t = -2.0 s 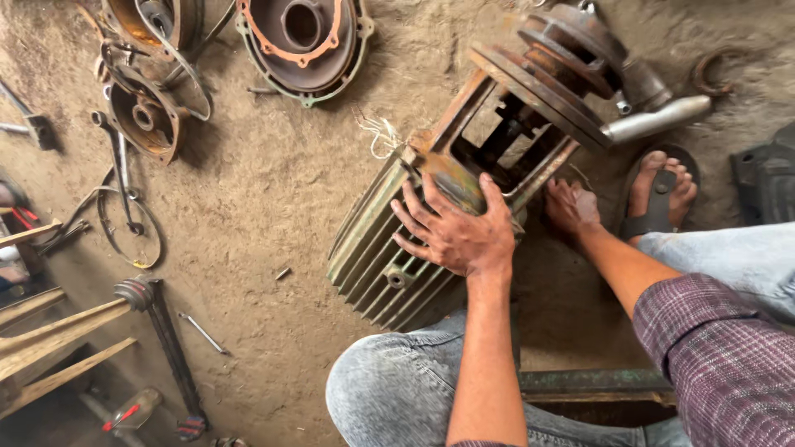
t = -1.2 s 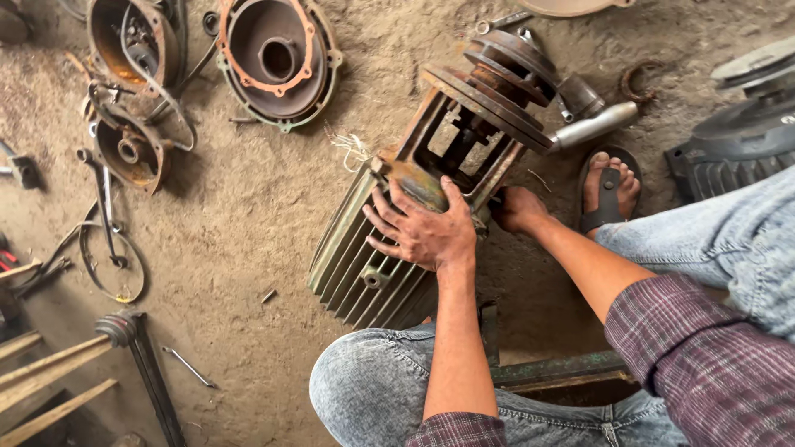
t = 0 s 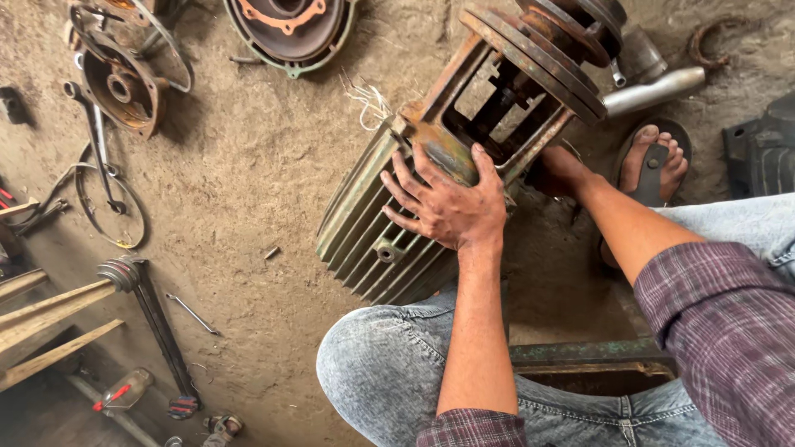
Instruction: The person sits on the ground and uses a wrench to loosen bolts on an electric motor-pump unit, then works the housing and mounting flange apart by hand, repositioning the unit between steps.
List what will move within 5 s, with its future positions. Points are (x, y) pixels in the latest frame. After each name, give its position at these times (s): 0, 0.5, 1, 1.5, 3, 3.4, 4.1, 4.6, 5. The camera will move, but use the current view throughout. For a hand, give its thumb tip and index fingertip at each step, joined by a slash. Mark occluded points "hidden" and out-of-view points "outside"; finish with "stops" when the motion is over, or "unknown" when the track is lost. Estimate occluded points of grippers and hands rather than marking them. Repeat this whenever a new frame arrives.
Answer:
left hand: (476, 149)/(412, 143) (473, 147)/(410, 143) (473, 148)/(410, 143) (477, 148)/(411, 143) (491, 136)/(429, 129) (494, 132)/(431, 125) (494, 129)/(434, 124) stops
right hand: (524, 175)/(515, 166) (521, 194)/(513, 174) (511, 182)/(516, 164) (540, 172)/(533, 159) (514, 142)/(506, 129) (518, 149)/(511, 130) (516, 145)/(504, 125) stops

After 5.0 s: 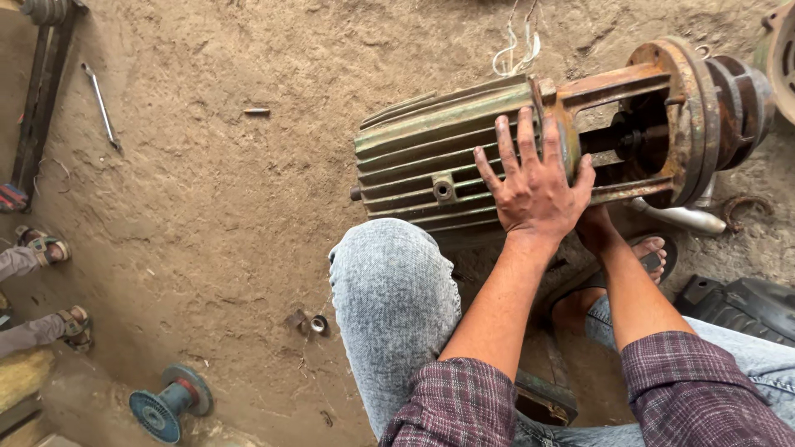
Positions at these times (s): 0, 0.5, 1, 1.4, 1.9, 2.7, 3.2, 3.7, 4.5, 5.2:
green finned motor with rusty pump housing: (566, 144) (566, 144) (566, 144) (566, 144) (566, 144) (554, 151) (554, 148) (547, 146) (537, 157) (527, 149)
left hand: (583, 162)/(546, 116) (583, 162)/(547, 118) (584, 160)/(549, 117) (584, 159)/(548, 116) (605, 158)/(569, 107) (684, 184)/(637, 90) (693, 160)/(636, 60) (683, 158)/(636, 61) (658, 112)/(610, 51) (626, 141)/(591, 145)
right hand: (559, 188)/(557, 166) (563, 174)/(559, 154) (583, 159)/(562, 147) (649, 190)/(639, 199) (771, 67)/(760, 93) (766, 79)/(772, 94) (755, 57)/(772, 92) (763, 97)/(755, 103) (719, 104)/(720, 117) (717, 92)/(710, 125)

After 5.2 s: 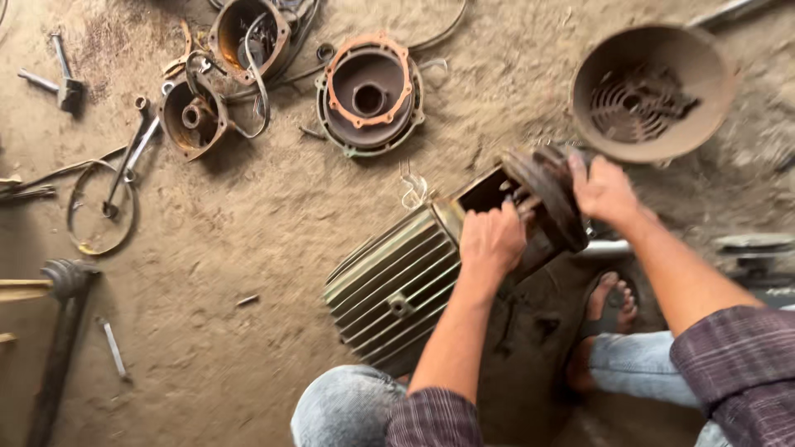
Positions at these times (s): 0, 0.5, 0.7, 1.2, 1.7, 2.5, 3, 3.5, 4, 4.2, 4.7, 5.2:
green finned motor with rusty pump housing: (457, 248) (468, 251) stops
small dark bolt: hidden hidden hidden hidden hidden hidden hidden (567, 296) (470, 175) (449, 195) (449, 206) (488, 138)
left hand: (524, 215)/(506, 226) (506, 194)/(484, 207) (507, 194)/(483, 208) (495, 185)/(486, 195) (501, 183)/(484, 198) (449, 216)/(425, 201) (450, 216)/(427, 202) (447, 214)/(429, 201) (442, 222)/(433, 197) (439, 229)/(429, 203) stops
right hand: (569, 159)/(584, 179) (567, 159)/(581, 171) (574, 167)/(587, 179) (559, 160)/(585, 175) (570, 157)/(590, 170) (557, 281)/(570, 285) (539, 308)/(539, 298) (559, 299)/(563, 292) (479, 184)/(469, 174) (458, 206)/(447, 199) (456, 209)/(442, 203) (480, 142)/(490, 146)

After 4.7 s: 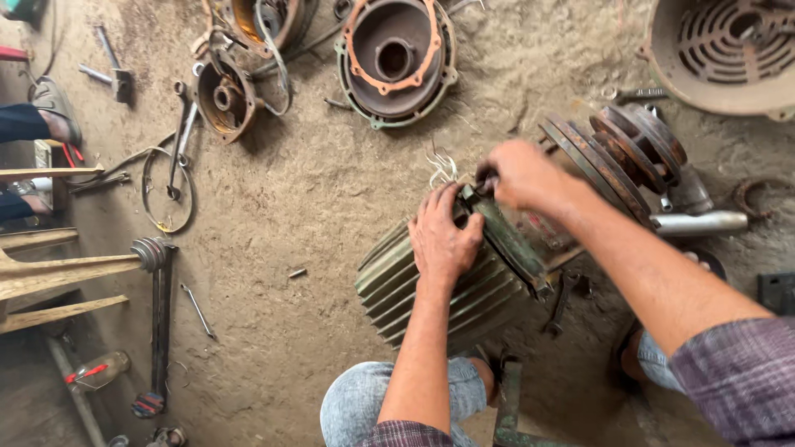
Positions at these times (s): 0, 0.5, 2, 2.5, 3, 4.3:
green finned motor with rusty pump housing: (512, 233) (512, 233) (511, 238) (417, 225) (523, 223) (504, 240)
small dark bolt: (486, 181) (530, 99) hidden hidden hidden hidden
left hand: (476, 215)/(457, 184) (474, 213)/(460, 181) (479, 209)/(469, 186) (496, 188)/(487, 181) (507, 184)/(491, 172) (433, 178)/(436, 171)
right hand: (493, 184)/(477, 178) (520, 106)/(533, 108) (570, 159)/(613, 145) unknown

